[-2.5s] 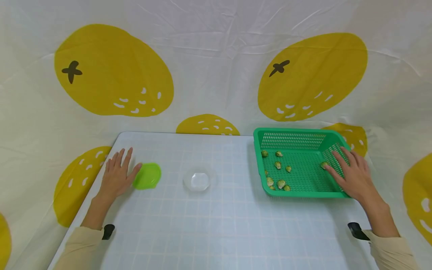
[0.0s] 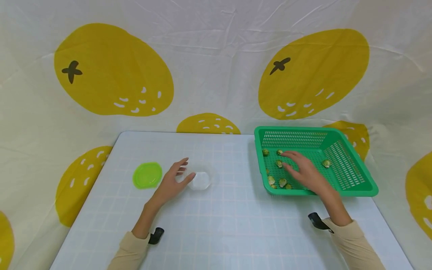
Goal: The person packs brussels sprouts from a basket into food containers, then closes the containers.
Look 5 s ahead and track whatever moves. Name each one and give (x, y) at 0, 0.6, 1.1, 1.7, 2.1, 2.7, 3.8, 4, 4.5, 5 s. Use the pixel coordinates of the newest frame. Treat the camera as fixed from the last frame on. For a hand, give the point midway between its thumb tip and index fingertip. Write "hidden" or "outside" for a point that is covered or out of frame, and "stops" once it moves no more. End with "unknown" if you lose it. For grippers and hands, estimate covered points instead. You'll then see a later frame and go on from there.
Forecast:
small green brussels sprout: (267, 172) (267, 172) (267, 172) (268, 171) (268, 171) (268, 169) (269, 154) (267, 153) (258, 153) (244, 155)
left hand: (189, 168) (195, 175) stops
right hand: (282, 161) (275, 167) (269, 171) (266, 173) (266, 176) (267, 173) (271, 154) (268, 154) (259, 154) (245, 155)

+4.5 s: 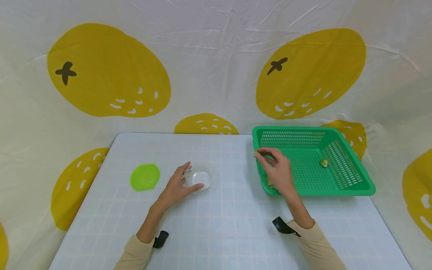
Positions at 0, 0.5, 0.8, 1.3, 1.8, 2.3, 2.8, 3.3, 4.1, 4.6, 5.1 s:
small green brussels sprout: (257, 154) (242, 155) (233, 158) (219, 161) (210, 164) (204, 167) (200, 170) (196, 173) (194, 177) stops
right hand: (257, 154) (244, 156) (233, 157) (218, 161) (209, 164) (202, 166) (197, 170) (192, 176) (190, 179) stops

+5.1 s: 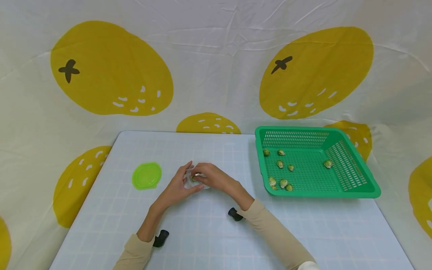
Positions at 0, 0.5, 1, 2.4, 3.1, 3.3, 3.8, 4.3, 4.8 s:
right hand: (191, 180) (196, 179) (202, 178) (243, 160) (265, 160) (269, 162) (271, 169) (269, 176) (268, 180)

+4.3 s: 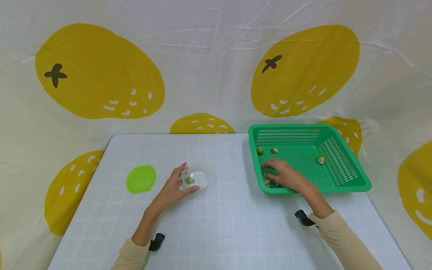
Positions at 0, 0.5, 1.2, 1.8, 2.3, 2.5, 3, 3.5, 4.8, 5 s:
pale brussels sprout: (267, 180) (266, 180) (266, 178) (266, 170) (266, 161) (267, 157) (260, 157) (251, 158) (213, 164) (206, 166)
right hand: (263, 174) (262, 179) (262, 181) (266, 169) (268, 162) (268, 159) (262, 158) (252, 158) (212, 164) (205, 167)

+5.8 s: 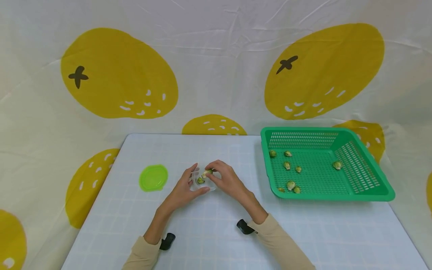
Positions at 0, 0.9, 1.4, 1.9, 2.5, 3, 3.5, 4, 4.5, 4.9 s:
right hand: (204, 175) (203, 179) (203, 181) (206, 180) (215, 178) (226, 173) (240, 168) (255, 164) (269, 162) (276, 164)

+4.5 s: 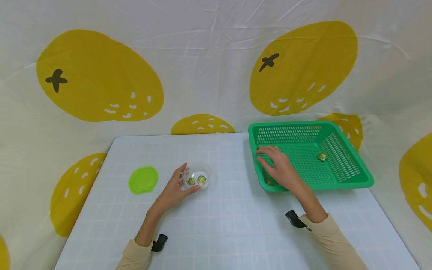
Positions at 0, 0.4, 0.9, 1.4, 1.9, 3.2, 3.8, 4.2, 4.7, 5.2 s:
pale green brussels sprout: (279, 179) (279, 179) (279, 179) (279, 179) (279, 178) (273, 168) (268, 159) (264, 153) (254, 152) (244, 153)
right hand: (257, 158) (265, 159) (271, 164) (276, 171) (275, 179) (272, 169) (268, 160) (264, 154) (254, 154) (243, 154)

